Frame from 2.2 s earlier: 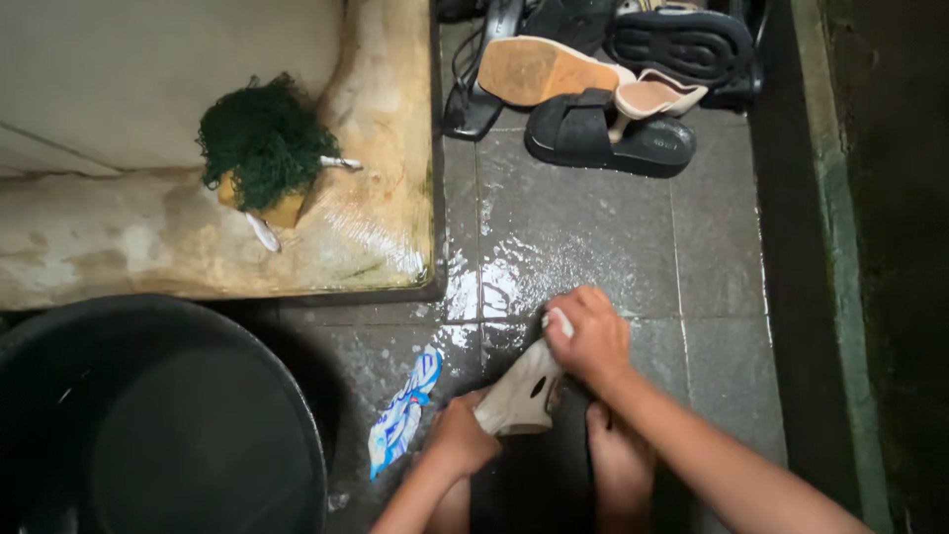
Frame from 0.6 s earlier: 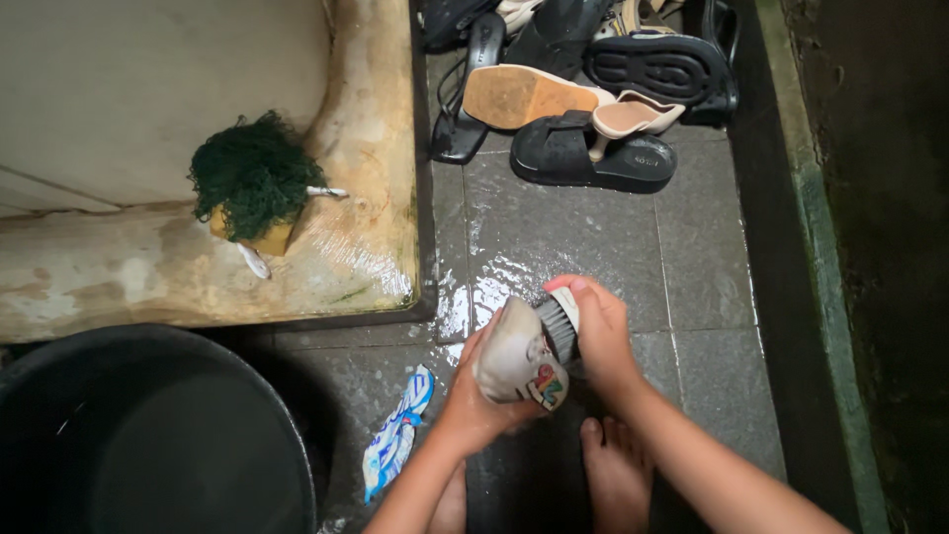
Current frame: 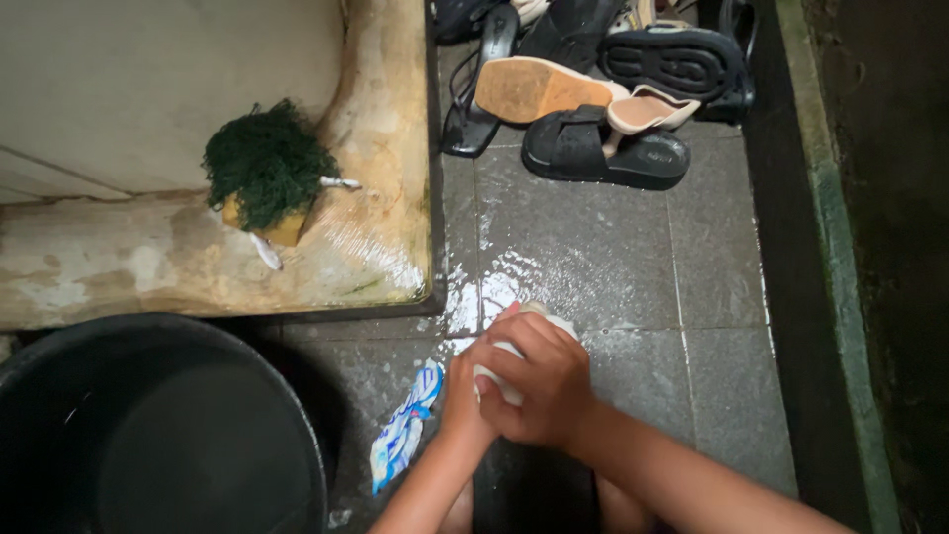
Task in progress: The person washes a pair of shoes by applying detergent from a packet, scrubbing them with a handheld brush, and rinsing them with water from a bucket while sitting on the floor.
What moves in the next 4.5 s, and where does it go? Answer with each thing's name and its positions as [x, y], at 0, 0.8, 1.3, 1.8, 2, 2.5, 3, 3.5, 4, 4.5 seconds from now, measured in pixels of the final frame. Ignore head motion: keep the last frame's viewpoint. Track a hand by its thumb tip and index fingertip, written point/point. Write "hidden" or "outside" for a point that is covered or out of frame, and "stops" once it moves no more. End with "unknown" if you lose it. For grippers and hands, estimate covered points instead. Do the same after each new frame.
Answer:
white clog with colorful charms: [522, 353] [520, 377] [509, 378] [498, 377] [502, 378] [501, 377] [510, 379] [515, 381] stops
white scrub brush with gray bristles: [500, 378] [553, 345] [549, 351] [525, 351] [509, 365] [521, 358] [536, 344] [551, 330] [565, 320] [561, 309]
left hand: [524, 359]/[516, 305] [512, 410]/[507, 362] [491, 411]/[487, 361] [491, 409]/[493, 357] [491, 415]/[488, 365] [490, 409]/[491, 362] [493, 406]/[495, 357] [493, 409]/[497, 364] [484, 417]/[484, 371] [486, 419]/[489, 381]
right hand: [495, 370]/[495, 350] [544, 323]/[537, 318] [527, 347]/[531, 334] [511, 347]/[516, 336] [502, 364]/[500, 344] [513, 343]/[512, 338] [528, 334]/[527, 327] [541, 323]/[542, 317] [549, 314]/[548, 310] [544, 311]/[544, 306]

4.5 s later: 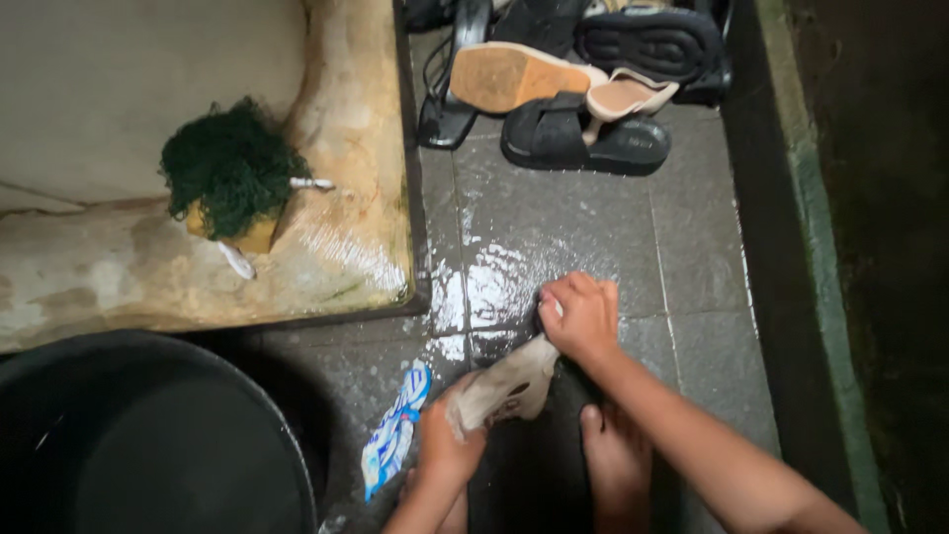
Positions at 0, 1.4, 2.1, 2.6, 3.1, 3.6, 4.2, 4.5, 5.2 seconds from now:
white clog with colorful charms: [510, 383] [506, 374] [517, 368] [506, 374] [496, 369] [496, 378] [493, 383] [495, 383] [515, 375]
white scrub brush with gray bristles: [552, 304] [561, 318] [491, 415] [508, 408] [528, 379] [504, 374] [499, 378] [488, 378] [561, 310]
left hand: [479, 418]/[481, 379] [490, 406]/[488, 377] [486, 412]/[486, 381] [490, 412]/[476, 396] [495, 403]/[484, 379] [485, 413]/[489, 365] [486, 416]/[488, 369] [475, 407]/[479, 376] [506, 401]/[501, 356]
right hand: [535, 307]/[534, 301] [548, 315]/[547, 308] [529, 360]/[529, 357] [539, 353]/[535, 352] [521, 369]/[520, 359] [526, 342]/[528, 339] [507, 352]/[509, 346] [500, 356]/[503, 344] [554, 298]/[555, 299]

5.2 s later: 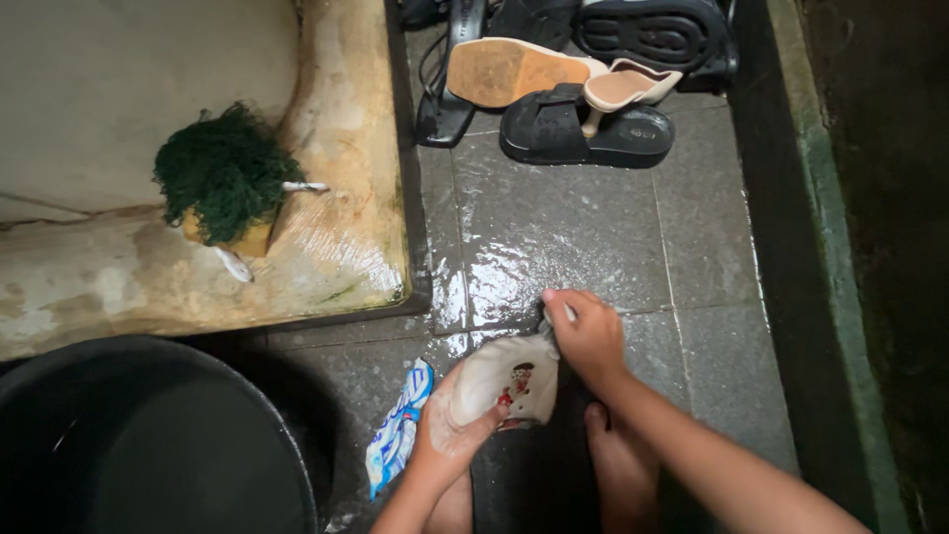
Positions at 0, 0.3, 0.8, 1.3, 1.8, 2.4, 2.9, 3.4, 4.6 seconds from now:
white clog with colorful charms: [509, 380] [534, 369] [539, 365] [475, 371] [486, 377] [477, 373] [493, 385] [487, 388] [514, 409]
white scrub brush with gray bristles: [558, 313] [458, 397] [464, 398] [492, 383] [523, 361] [507, 355] [524, 338] [517, 349] [586, 321]
left hand: [500, 407]/[495, 361] [495, 381]/[497, 351] [483, 395]/[476, 364] [480, 394]/[469, 357] [479, 395]/[471, 361] [482, 395]/[469, 351] [484, 411]/[479, 363] [480, 413]/[469, 369] [498, 434]/[473, 390]
right hand: [550, 301]/[551, 302] [455, 407]/[450, 384] [459, 416]/[458, 387] [481, 395]/[483, 368] [516, 361]/[520, 344] [496, 354]/[499, 340] [514, 334]/[516, 327] [505, 349]/[511, 345] [599, 273]/[567, 293]

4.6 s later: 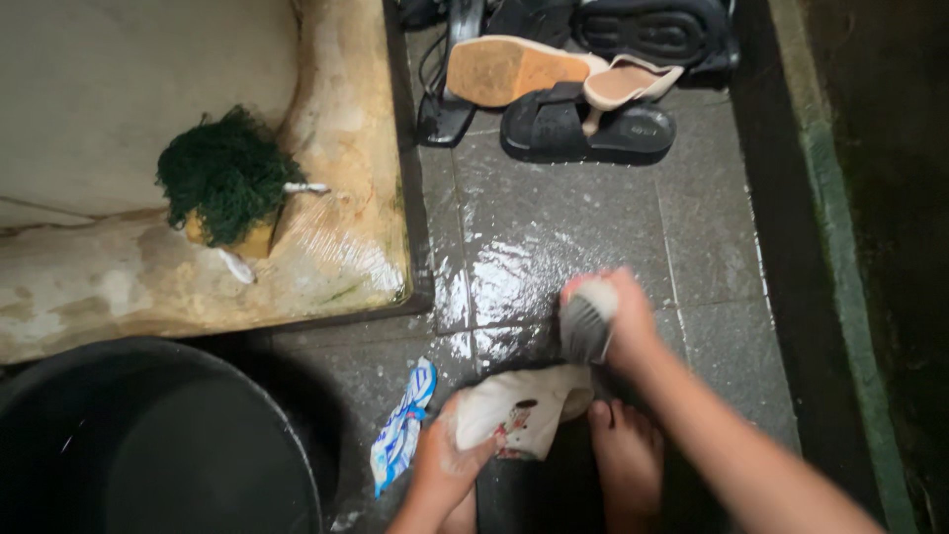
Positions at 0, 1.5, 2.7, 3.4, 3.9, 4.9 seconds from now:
white clog with colorful charms: [516, 409] [501, 377] [499, 375] [487, 366] [511, 362] [512, 418]
white scrub brush with gray bristles: [587, 320] [526, 332] [526, 338] [512, 352] [579, 342] [517, 356]
left hand: [500, 435]/[475, 391] [492, 396]/[496, 356] [490, 398]/[479, 361] [491, 395]/[471, 364] [483, 379]/[501, 379] [479, 400]/[520, 411]
right hand: [600, 271]/[568, 292] [516, 332]/[520, 322] [518, 341]/[519, 330] [497, 355]/[501, 343] [574, 307]/[554, 315] [506, 382]/[507, 323]

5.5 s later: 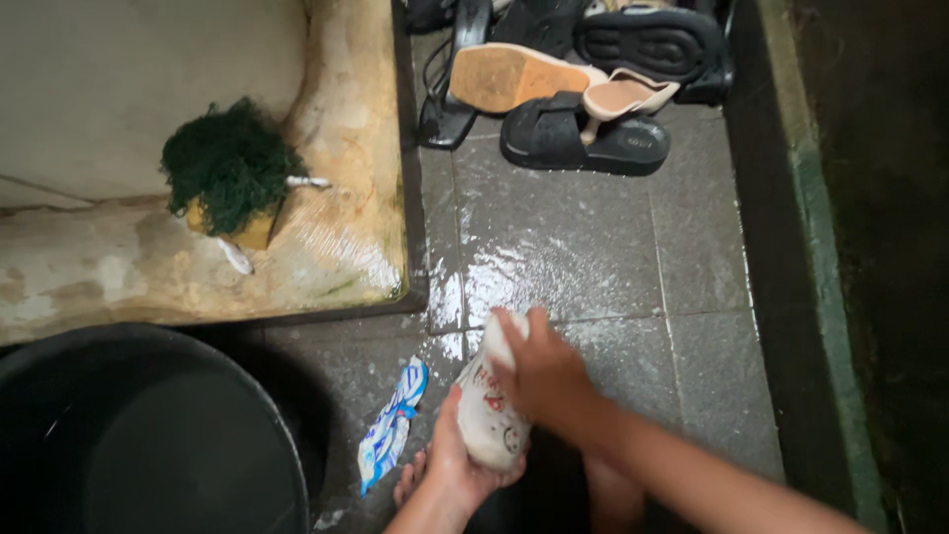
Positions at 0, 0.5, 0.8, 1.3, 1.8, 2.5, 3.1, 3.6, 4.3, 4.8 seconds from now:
white clog with colorful charms: [491, 402] [481, 395] [476, 353] [498, 227] [506, 296] [481, 392] [479, 393] [471, 390] [492, 359] [478, 369]
white scrub brush with gray bristles: [506, 340] [508, 343] [479, 404] [584, 278] [597, 315] [543, 324] [540, 302] [537, 320] [554, 295] [522, 345]
left hand: [451, 394]/[495, 398] [441, 389]/[489, 389] [439, 371]/[481, 361] [518, 333]/[483, 292] [544, 316]/[515, 296] [525, 376]/[526, 372] [517, 382]/[512, 357] [507, 373]/[507, 361] [491, 353]/[501, 340] [441, 345]/[436, 358]
right hand: [490, 369]/[499, 315] [496, 371]/[504, 315] [474, 444]/[469, 371] [575, 270]/[597, 239] [598, 303]/[612, 284] [534, 336]/[549, 284] [530, 309]/[546, 265] [526, 333]/[544, 283] [539, 310]/[558, 253] [517, 365]/[527, 301]

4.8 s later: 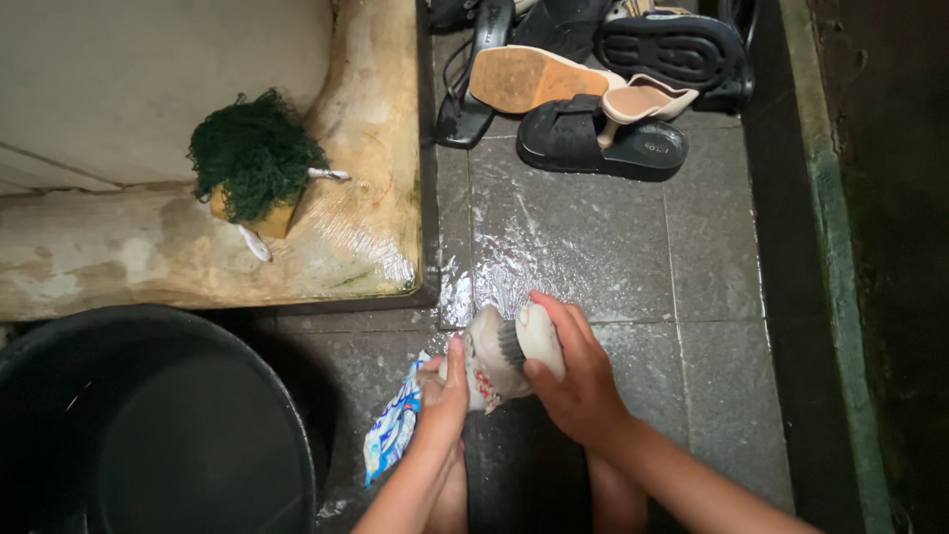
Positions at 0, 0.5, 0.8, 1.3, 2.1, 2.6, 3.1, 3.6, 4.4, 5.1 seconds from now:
white clog with colorful charms: [488, 365] [472, 372] [474, 373] [479, 377] [477, 384] [482, 377] [487, 369] [492, 361] [491, 365] [485, 363]
white scrub brush with gray bristles: [532, 340] [510, 347] [523, 368] [517, 361] [507, 362] [469, 401] [472, 386] [550, 334] [536, 340] [529, 341]
left hand: [453, 340]/[446, 353] [502, 391]/[467, 332] [494, 377]/[454, 341] [504, 399]/[477, 348] [496, 402]/[483, 342] [492, 404]/[480, 336] [479, 394]/[485, 357] [517, 387]/[501, 323] [515, 403]/[498, 340] [510, 396]/[486, 340]
right hand: [527, 359]/[539, 297] [507, 373]/[511, 306] [504, 381]/[514, 335] [502, 363]/[510, 315] [487, 381]/[493, 334] [463, 422]/[458, 368] [470, 406]/[465, 358] [543, 337]/[540, 304] [524, 344]/[525, 310] [521, 333]/[510, 314]

